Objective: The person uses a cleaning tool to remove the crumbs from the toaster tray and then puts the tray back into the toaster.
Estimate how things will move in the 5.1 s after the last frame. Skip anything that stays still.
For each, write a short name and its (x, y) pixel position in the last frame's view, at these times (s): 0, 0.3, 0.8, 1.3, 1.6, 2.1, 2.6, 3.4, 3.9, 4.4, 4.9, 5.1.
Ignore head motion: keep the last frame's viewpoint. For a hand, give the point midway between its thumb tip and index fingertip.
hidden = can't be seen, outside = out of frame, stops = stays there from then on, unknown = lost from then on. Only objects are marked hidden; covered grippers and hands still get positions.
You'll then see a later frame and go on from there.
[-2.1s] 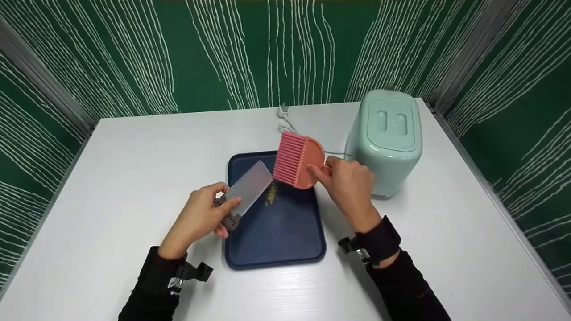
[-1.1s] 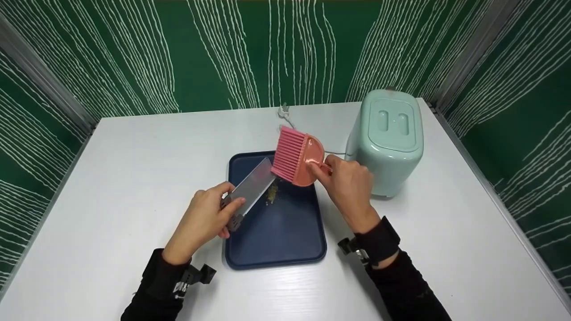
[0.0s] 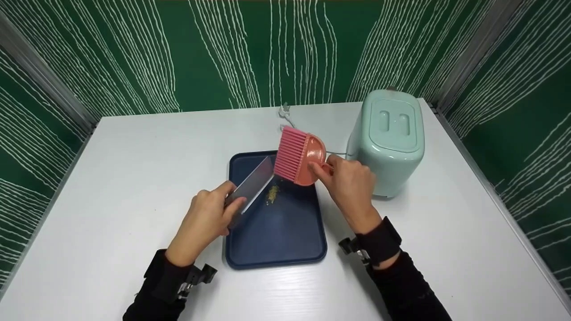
pink and orange hand brush: (302, 159) (301, 160) (300, 163) (300, 166) (305, 156) (304, 157) (303, 161) (292, 172) (285, 182) (284, 200) (284, 218) (287, 213)
right hand: (331, 168) (329, 169) (329, 173) (332, 174) (334, 166) (332, 166) (331, 169) (323, 180) (317, 188) (314, 202) (315, 212) (320, 208)

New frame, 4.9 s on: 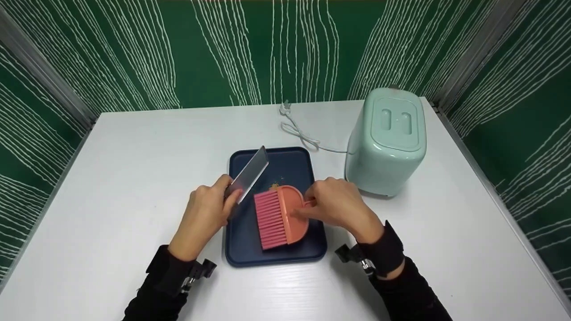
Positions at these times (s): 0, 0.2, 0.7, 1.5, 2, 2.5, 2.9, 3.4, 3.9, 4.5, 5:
silver toaster crumb tray: (247, 177) (248, 177) (242, 186) (244, 184) (251, 180) (236, 191) (247, 181) (254, 181) stops
pink and orange hand brush: (285, 216) (287, 211) (282, 172) (281, 176) (295, 154) (272, 181) (288, 168) (298, 162) (306, 157) (309, 149) (306, 152)
left hand: (248, 189) (249, 189) (259, 194) (262, 198) stops
right hand: (316, 210) (320, 207) (319, 181) (315, 181) (327, 167) (309, 185) (321, 175) (329, 170) (335, 165) stops

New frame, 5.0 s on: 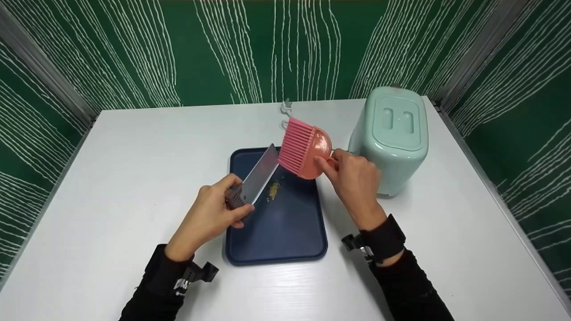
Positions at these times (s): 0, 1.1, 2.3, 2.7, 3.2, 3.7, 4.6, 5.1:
pink and orange hand brush: (307, 151) (304, 158) (290, 182) (292, 178) (293, 181) (294, 177) (292, 183) (297, 176)
left hand: (261, 200) (258, 197) (253, 191) stops
right hand: (336, 163) (335, 169) (326, 185) (327, 182) (328, 185) (329, 182) (328, 185) (332, 181)

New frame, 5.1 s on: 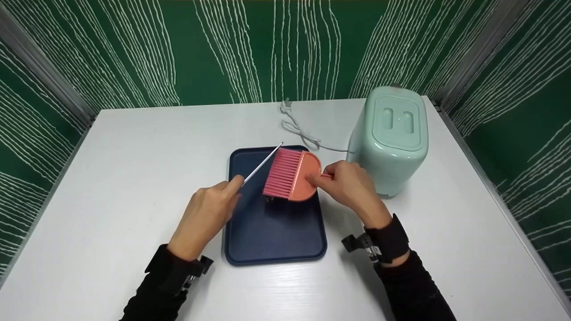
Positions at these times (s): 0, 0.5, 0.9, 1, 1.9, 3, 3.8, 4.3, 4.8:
silver toaster crumb tray: (259, 168) (261, 168) (264, 170) (264, 170) (253, 169) (249, 166) (242, 183) (249, 175) (252, 175)
pink and orange hand brush: (296, 176) (296, 176) (286, 187) (285, 191) (296, 169) (298, 160) (282, 162) (290, 163) (299, 163)
right hand: (332, 181) (331, 182) (322, 189) (321, 191) (331, 178) (336, 170) (319, 173) (324, 173) (331, 173)

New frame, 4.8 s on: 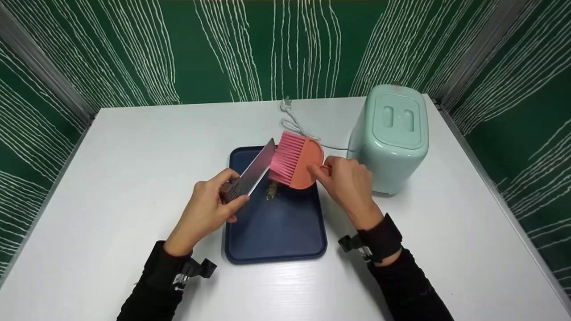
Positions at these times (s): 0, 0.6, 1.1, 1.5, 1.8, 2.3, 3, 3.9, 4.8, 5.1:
silver toaster crumb tray: (252, 173) (253, 170) (249, 168) (249, 166) (249, 166) (248, 165) (244, 161) (250, 162) stops
pink and orange hand brush: (299, 161) (302, 163) (306, 158) (305, 155) (306, 151) (311, 145) (343, 165) (365, 223) (366, 244) (365, 242)
left hand: (258, 190) (256, 188) (253, 185) (251, 182) (250, 181) (251, 181) (248, 180) (253, 182) (258, 184) (259, 183)
right hand: (331, 171) (336, 171) (340, 168) (340, 166) (341, 165) (349, 159) (371, 177) (395, 230) (393, 253) (393, 253)

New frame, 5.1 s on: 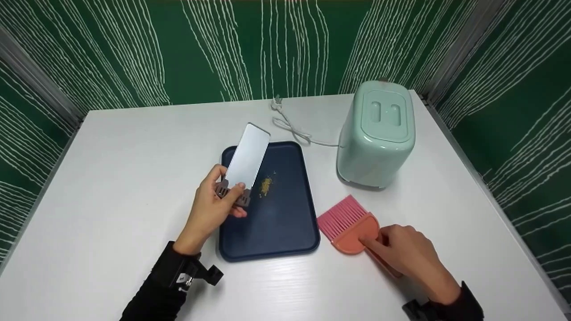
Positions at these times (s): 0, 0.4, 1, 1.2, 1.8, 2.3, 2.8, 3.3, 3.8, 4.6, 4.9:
silver toaster crumb tray: (245, 162) (244, 162) (243, 160) (247, 161) (266, 164) (289, 171) (317, 184) (325, 185) (328, 186) (339, 190) (343, 195)
left hand: (252, 180) (250, 179) (252, 177) (258, 178) (272, 183) (299, 194) (327, 208) (337, 210) (338, 209) (335, 189) (335, 177)
right hand: (384, 244) (381, 247) (382, 235) (380, 228) (369, 210) (354, 200) (333, 209) (330, 209) (329, 211) (342, 208) (349, 214)

